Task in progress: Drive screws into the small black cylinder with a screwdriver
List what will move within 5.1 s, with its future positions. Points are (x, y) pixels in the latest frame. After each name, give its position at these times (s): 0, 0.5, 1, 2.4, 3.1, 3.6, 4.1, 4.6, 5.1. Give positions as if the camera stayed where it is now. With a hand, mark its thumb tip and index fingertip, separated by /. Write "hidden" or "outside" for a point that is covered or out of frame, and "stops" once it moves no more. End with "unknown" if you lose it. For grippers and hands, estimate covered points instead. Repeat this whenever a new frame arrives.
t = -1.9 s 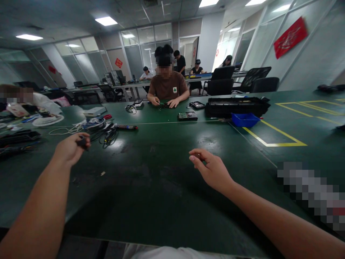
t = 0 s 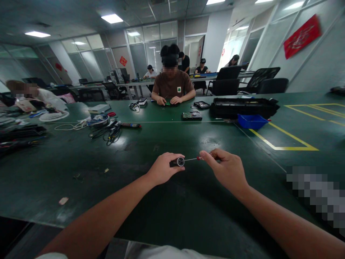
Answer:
right hand: (201, 153)/(205, 162) (200, 157)/(194, 158) (201, 158)/(195, 149) (201, 156)/(196, 151) (200, 157)/(194, 154) (199, 157)/(193, 152) (199, 158)/(194, 154) (198, 160)/(195, 155) (199, 161)/(195, 157)

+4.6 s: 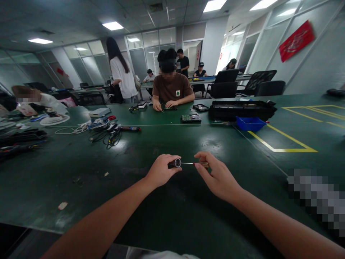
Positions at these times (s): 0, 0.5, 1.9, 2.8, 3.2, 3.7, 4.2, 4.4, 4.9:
small red-handled screwdriver: (196, 164) (196, 165) (200, 158) (199, 162) (199, 162) (199, 163) (204, 156) stops
right hand: (198, 163)/(195, 158) (198, 164)/(195, 160) (204, 151)/(200, 155) (200, 160)/(196, 161) (202, 158)/(195, 154) (201, 158)/(196, 153) (207, 148)/(205, 153) (206, 149)/(204, 153) (205, 153)/(202, 154)

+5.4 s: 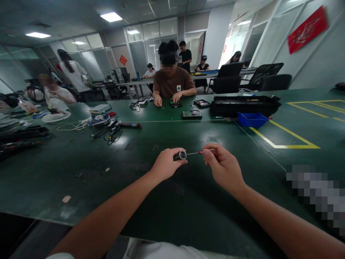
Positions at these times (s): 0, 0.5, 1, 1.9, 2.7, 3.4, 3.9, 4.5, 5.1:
small red-handled screwdriver: (201, 153) (199, 157) (197, 158) (197, 160) (202, 152) (198, 154) (198, 156) (195, 161) (195, 160)
right hand: (203, 151)/(201, 150) (201, 153)/(197, 149) (200, 156)/(194, 154) (198, 158)/(194, 152) (206, 144)/(204, 150) (200, 148)/(198, 151) (198, 152)/(197, 154) (195, 158)/(193, 162) (198, 156)/(192, 155)

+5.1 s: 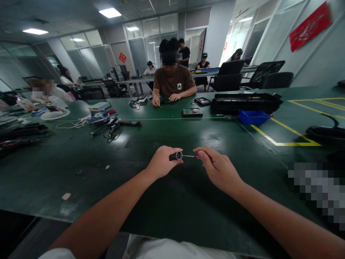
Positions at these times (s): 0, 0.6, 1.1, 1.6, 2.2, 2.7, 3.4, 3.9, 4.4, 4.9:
small red-handled screwdriver: (197, 157) (198, 156) (198, 157) (203, 149) (200, 151) (199, 151) (197, 155) stops
right hand: (199, 153)/(193, 152) (199, 152)/(195, 147) (201, 153)/(195, 146) (207, 142)/(205, 146) (202, 146)/(200, 148) (201, 147)/(199, 149) (200, 153)/(196, 154) (199, 154)/(193, 152) (199, 154)/(195, 147) (199, 154)/(194, 147)

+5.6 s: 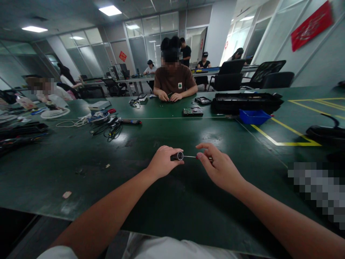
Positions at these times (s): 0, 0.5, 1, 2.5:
small red-handled screwdriver: (198, 158) (199, 156) (205, 148) (205, 147)
left hand: (183, 162)/(184, 151) (183, 162)/(184, 150) (182, 160)/(183, 149) (185, 150)/(183, 152)
right hand: (199, 154)/(196, 148) (201, 153)/(198, 150) (208, 140)/(205, 144) (208, 144)/(205, 146)

